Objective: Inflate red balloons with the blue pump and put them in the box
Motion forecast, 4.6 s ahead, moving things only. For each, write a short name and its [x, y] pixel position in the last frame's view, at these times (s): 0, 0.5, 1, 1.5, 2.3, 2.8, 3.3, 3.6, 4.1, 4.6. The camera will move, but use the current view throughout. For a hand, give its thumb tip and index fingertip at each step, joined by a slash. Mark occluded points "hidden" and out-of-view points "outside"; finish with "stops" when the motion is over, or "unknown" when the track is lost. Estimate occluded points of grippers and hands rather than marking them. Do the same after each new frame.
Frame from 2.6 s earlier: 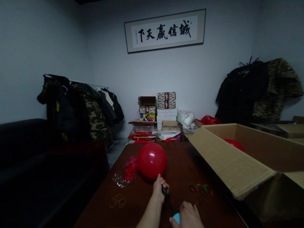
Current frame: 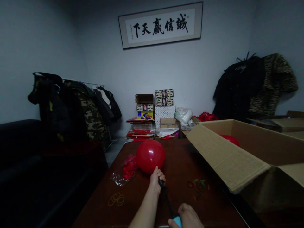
red balloon: [151, 157] [150, 161] [147, 161] [132, 165] [148, 165] [162, 166] [161, 169] [154, 183] [150, 183] [154, 181]
blue hand pump: hidden [171, 213] [186, 214] [167, 203] [168, 211] stops
left hand: [158, 166]/[157, 173] [159, 170]/[162, 180] [154, 168]/[154, 179] [147, 182]/[150, 194] [161, 184]/[161, 197] [156, 181]/[154, 188] [146, 181]/[149, 182] [149, 176]/[152, 176] [154, 164]/[155, 164] [153, 166]/[152, 170]

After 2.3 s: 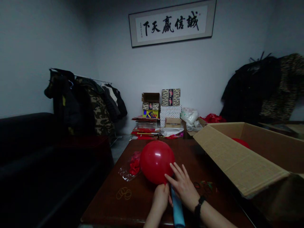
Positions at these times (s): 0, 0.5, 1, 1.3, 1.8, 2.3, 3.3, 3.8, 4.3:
red balloon: [157, 162] [172, 164] [173, 166] [167, 179] [163, 179] [168, 178] [168, 179] [171, 172] [175, 158]
left hand: [170, 182]/[170, 195] [167, 178]/[165, 185] [159, 177]/[162, 178] [163, 173]/[165, 173] [167, 161]/[168, 162] [166, 163]/[165, 167] [169, 180]/[172, 173] [164, 184]/[169, 182] [160, 182]/[164, 181]
right hand: [177, 184]/[165, 175] [166, 175]/[161, 174] [167, 175]/[161, 174] [169, 173]/[163, 170] [168, 162]/[165, 160] [169, 168]/[165, 169] [173, 180]/[168, 179] [173, 184]/[169, 183] [169, 181]/[165, 180]

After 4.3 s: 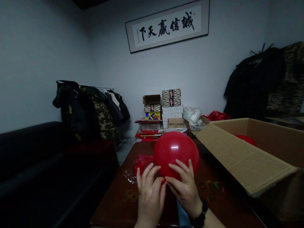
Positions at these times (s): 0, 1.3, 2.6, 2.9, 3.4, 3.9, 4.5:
red balloon: [176, 158] [165, 171] [164, 171] [166, 174] [168, 174] [166, 175] [168, 178]
yellow rubber band: hidden hidden hidden [180, 171] [169, 168] [165, 168] [167, 171]
left hand: [162, 183]/[166, 182] [172, 184]/[174, 184] [171, 184]/[175, 184] [174, 175]/[178, 175] [168, 172]/[172, 171] [163, 170]/[167, 170] [164, 170]/[168, 171]
right hand: [171, 182]/[167, 180] [213, 200]/[210, 200] unknown

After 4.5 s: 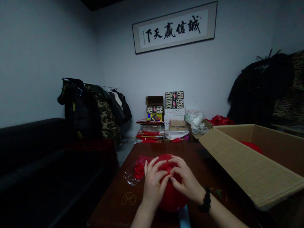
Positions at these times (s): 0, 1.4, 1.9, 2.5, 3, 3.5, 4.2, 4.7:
red balloon: [170, 183] [166, 184] [173, 179] [176, 187] [175, 185] [167, 186] [162, 177] [166, 190]
yellow rubber band: [170, 175] [173, 171] [172, 170] [172, 170] [170, 168] [165, 167] [157, 166] [156, 171]
left hand: [166, 174]/[170, 175] [171, 175]/[176, 174] [171, 176]/[176, 175] [171, 170]/[174, 169] [168, 169]/[172, 167] [164, 170]/[167, 165] [153, 162]/[151, 153] [145, 159]/[150, 164]
right hand: [174, 179]/[171, 178] [175, 171]/[169, 167] [172, 169]/[170, 162] [169, 178]/[168, 172] [166, 172]/[163, 171] [165, 172]/[166, 174] [169, 175]/[164, 176] [168, 178]/[164, 180]

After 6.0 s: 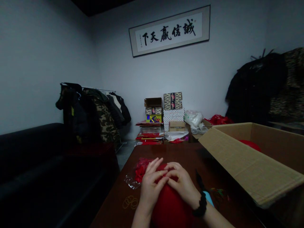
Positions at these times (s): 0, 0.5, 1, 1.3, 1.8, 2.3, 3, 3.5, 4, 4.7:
red balloon: [170, 197] [170, 197] [173, 203] [174, 197] [175, 205] [179, 206] [184, 203] [169, 199] [181, 202] [171, 198]
yellow rubber band: [167, 175] [166, 175] [169, 172] [168, 173] [170, 175] [175, 175] [177, 174] [175, 175] [174, 174] [169, 176]
left hand: [167, 176]/[170, 171] [166, 175]/[167, 176] [166, 175]/[169, 176] [167, 176]/[170, 176] [167, 176]/[169, 177] [170, 179]/[172, 181] [172, 180]/[174, 181] [170, 178]/[172, 180] [171, 177]/[174, 177] [169, 172]/[170, 175]
right hand: [165, 178]/[164, 181] [167, 177]/[165, 178] [170, 172]/[171, 174] [169, 173]/[170, 177] [173, 178]/[175, 182] [180, 167]/[174, 169] [178, 163]/[179, 171] [178, 166]/[178, 173] [178, 170]/[170, 166] [168, 178]/[167, 177]

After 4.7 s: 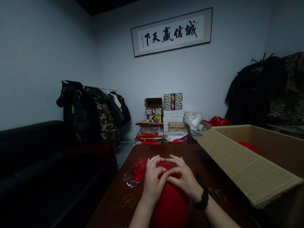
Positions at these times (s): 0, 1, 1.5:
red balloon: [169, 196] [182, 177] [177, 181]
left hand: [167, 172]/[168, 174] [163, 176]/[166, 177] [160, 176]/[163, 177]

